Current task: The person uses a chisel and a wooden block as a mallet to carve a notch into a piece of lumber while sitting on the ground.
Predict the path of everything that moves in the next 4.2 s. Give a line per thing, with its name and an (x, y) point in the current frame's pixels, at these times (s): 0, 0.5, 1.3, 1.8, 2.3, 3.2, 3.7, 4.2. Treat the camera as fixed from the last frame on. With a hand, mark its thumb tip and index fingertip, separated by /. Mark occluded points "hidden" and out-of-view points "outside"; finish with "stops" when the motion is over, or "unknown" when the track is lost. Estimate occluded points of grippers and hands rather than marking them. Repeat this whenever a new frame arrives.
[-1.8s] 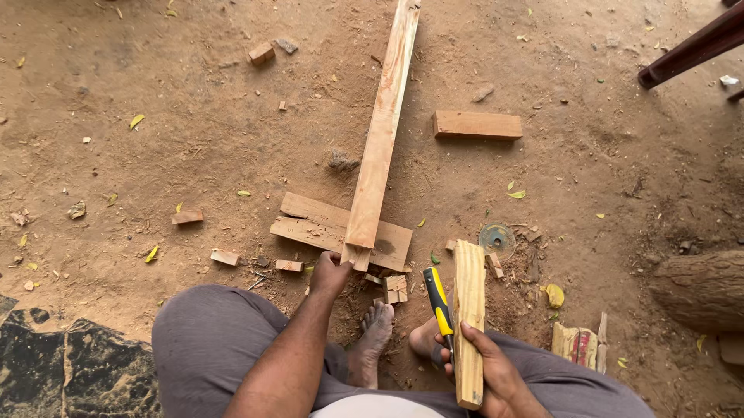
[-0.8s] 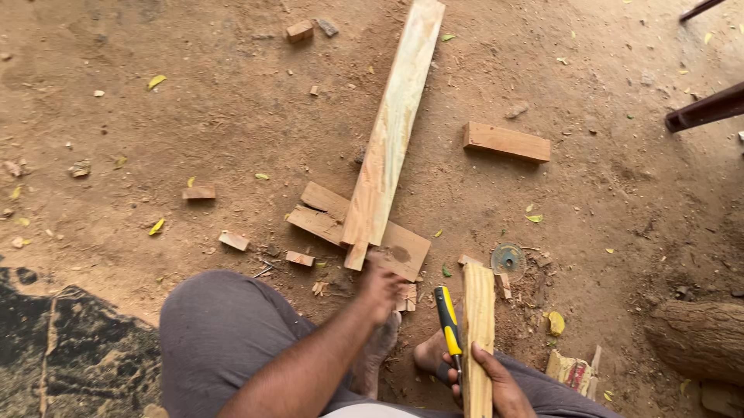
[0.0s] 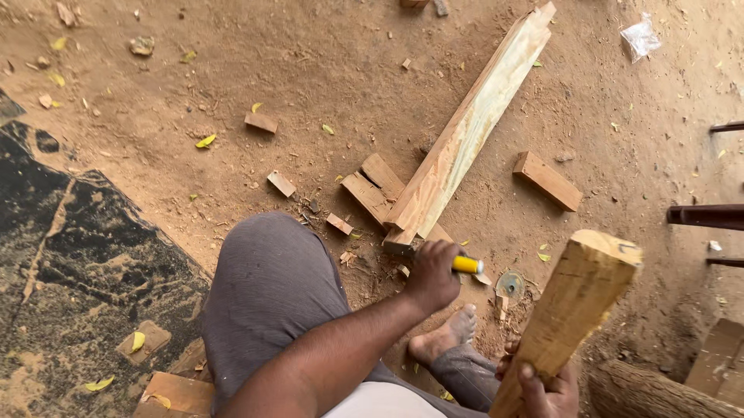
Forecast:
yellow and black chisel: (453, 262) (441, 248) (435, 260) (436, 263) (433, 261) (435, 312) (382, 310) (336, 203)
yellowish wooden mallet block: (564, 325) (591, 317) (489, 303) (491, 311) (488, 313) (573, 386) (563, 364) (578, 385)
left hand: (454, 267)/(461, 258) (462, 263)/(453, 256) (454, 266)/(456, 255) (453, 269)/(447, 261) (453, 269)/(446, 259) (440, 328)/(453, 317) (370, 312)/(386, 307) (338, 196)/(334, 186)
right hand: (525, 365)/(535, 339) (505, 357)/(512, 350) (490, 347)/(495, 337) (476, 362)/(490, 335) (468, 350)/(469, 335) (587, 417)/(547, 396) (577, 369)/(541, 355) (597, 405)/(548, 374)

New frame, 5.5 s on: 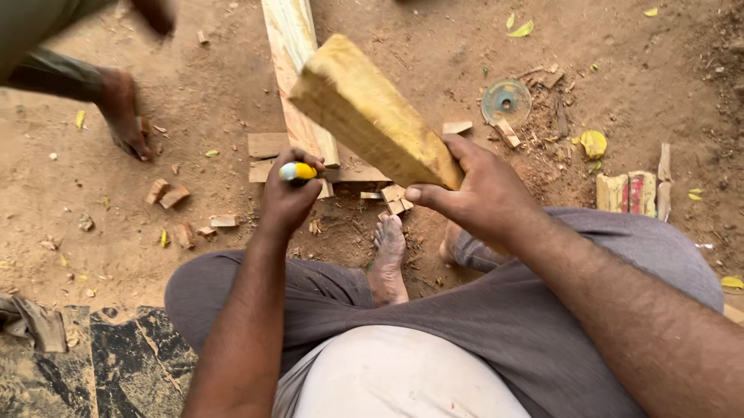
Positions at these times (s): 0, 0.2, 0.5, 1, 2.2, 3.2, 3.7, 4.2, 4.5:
yellow and black chisel: (302, 172) (310, 169) hidden hidden (304, 194) (274, 200) hidden hidden hidden
yellowish wooden mallet block: (378, 122) (363, 140) (345, 170) (347, 154) (340, 151) (335, 170) (320, 158) (332, 173) (319, 167)
left hand: (320, 178)/(311, 161) (331, 179)/(326, 162) (333, 159)/(326, 139) (334, 168)/(330, 165) (326, 194)/(315, 183) (308, 189)/(296, 173) (322, 174)/(321, 159) (330, 183)/(329, 176) (326, 174)/(317, 154)
right hand: (403, 197)/(430, 159) (398, 211)/(416, 154) (387, 219)/(401, 168) (388, 214)/(400, 168) (383, 217)/(399, 159) (384, 231)/(396, 170) (371, 225)/(385, 168) (371, 220)/(382, 172) (371, 227)/(385, 178)

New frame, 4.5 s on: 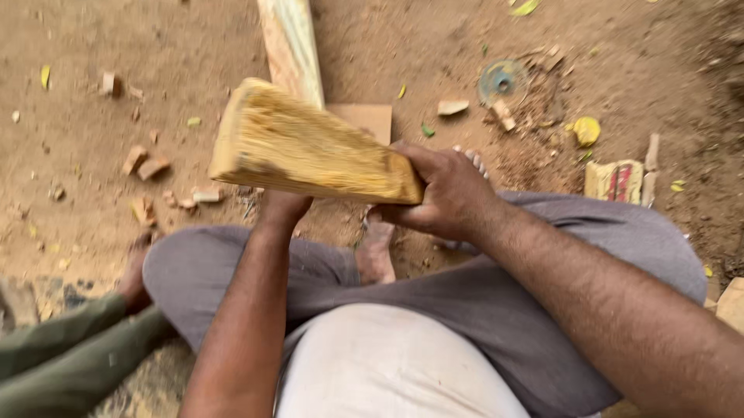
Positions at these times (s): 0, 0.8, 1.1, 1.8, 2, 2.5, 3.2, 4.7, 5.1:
yellow and black chisel: hidden (287, 178) (273, 158) hidden hidden hidden (224, 177) (341, 156) (336, 153)
yellowish wooden mallet block: (320, 151) (343, 150) (337, 121) (347, 162) (330, 168) (354, 151) (411, 149) (438, 135) (397, 119)
left hand: (325, 158)/(316, 138) (311, 190)/(303, 166) (300, 163)/(285, 149) (323, 154)/(326, 152) (323, 156)/(327, 151) (321, 154)/(320, 144) (240, 157)/(217, 151) (354, 144)/(339, 136) (350, 143)/(341, 142)
right hand: (375, 212)/(388, 162) (388, 212)/(403, 170) (381, 196)/(398, 145) (382, 209)/(397, 165) (379, 221)/(389, 168) (385, 204)/(408, 157) (398, 174)/(419, 140) (442, 200)/(462, 177) (402, 207)/(424, 179)

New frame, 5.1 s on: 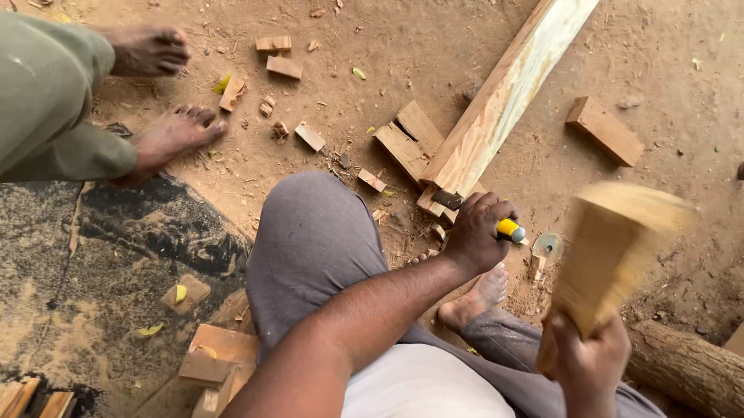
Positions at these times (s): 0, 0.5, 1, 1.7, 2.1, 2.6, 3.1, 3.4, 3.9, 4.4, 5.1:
yellow and black chisel: (491, 221) (489, 218) (472, 224) (473, 213) (474, 202) (477, 214) (477, 207) (475, 207) (465, 212) (473, 210) (470, 206)
yellowish wooden mallet block: (602, 273) (643, 299) (519, 273) (548, 268) (576, 261) (539, 273) (588, 257) (563, 255) (527, 255) (625, 281) (542, 240)
left hand: (509, 228)/(509, 223) (505, 228)/(505, 218) (505, 226)/(498, 220) (492, 215)/(489, 207) (492, 207)/(487, 201) (502, 216)/(494, 211) (493, 216)/(489, 210) (491, 214)/(487, 210) (485, 211)/(481, 210) (493, 222)/(488, 212) (486, 203)/(482, 198)
right hand: (547, 313)/(559, 306) (556, 319)/(554, 311) (509, 325)/(529, 316) (521, 314)/(535, 296) (531, 311)/(541, 293) (527, 306)/(525, 294) (533, 310)/(559, 292) (523, 306)/(550, 287) (523, 304)/(541, 293) (552, 313)/(574, 289) (522, 292)/(539, 275)

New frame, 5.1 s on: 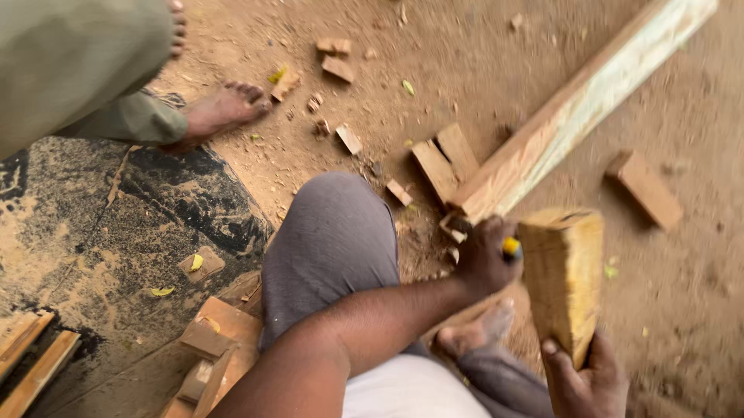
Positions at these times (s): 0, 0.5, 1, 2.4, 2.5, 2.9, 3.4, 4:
yellow and black chisel: (498, 240) (513, 260) (528, 279) (545, 332) (541, 330) (547, 330) (531, 253) (508, 252)
yellowish wooden mallet block: (566, 288) (536, 283) (574, 322) (563, 369) (559, 367) (564, 370) (585, 376) (566, 369)
long lumber beam with tenon ends: (585, 107) (585, 107) (585, 107) (621, 154) (630, 161) (740, 361) stops
left hand: (514, 241)/(511, 236) (509, 241)/(504, 241) (526, 285)/(533, 278) (438, 213)/(426, 208) (443, 216)/(429, 212) (508, 284)/(508, 306) (546, 276)/(541, 251) (511, 274)/(515, 257)
right hand: (538, 335)/(556, 322) (535, 328)/(554, 317) (533, 342)/(534, 331) (577, 376)/(538, 355) (571, 373)/(534, 354) (576, 374)/(537, 352) (573, 404)/(554, 375) (561, 387)/(533, 364)

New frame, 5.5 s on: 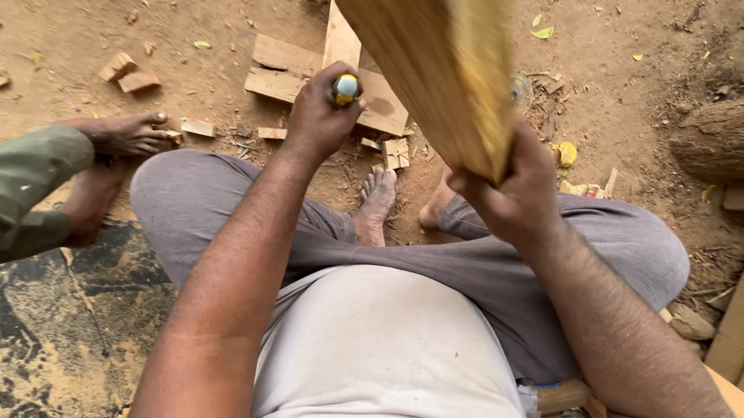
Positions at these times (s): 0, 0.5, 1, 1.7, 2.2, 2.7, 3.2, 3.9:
yellow and black chisel: (343, 92) (338, 92) (326, 93) (337, 93) (367, 101) (403, 110) (464, 116) (406, 105)
yellowish wooden mallet block: (448, 70) (471, 61) (422, 66) (443, 61) (387, 108) (460, 114) (501, 122) (444, 81)
long lumber beam with tenon ends: (343, 29) (343, 29) (343, 29) (343, 29) (343, 29) (343, 29) (356, 6) outside
left hand: (366, 102)/(358, 93) (362, 103)/(356, 93) (342, 104)/(339, 93) (358, 103)/(351, 89) (362, 102)/(362, 82) (373, 91)/(365, 69) (340, 139)/(328, 137) (395, 55)/(408, 70)
right hand: (445, 173)/(470, 127) (450, 160)/(474, 117) (440, 170)/(460, 139) (432, 169)/(456, 122) (424, 177)/(452, 144) (447, 145)/(431, 136) (493, 131)/(472, 135) (456, 150)/(437, 133)

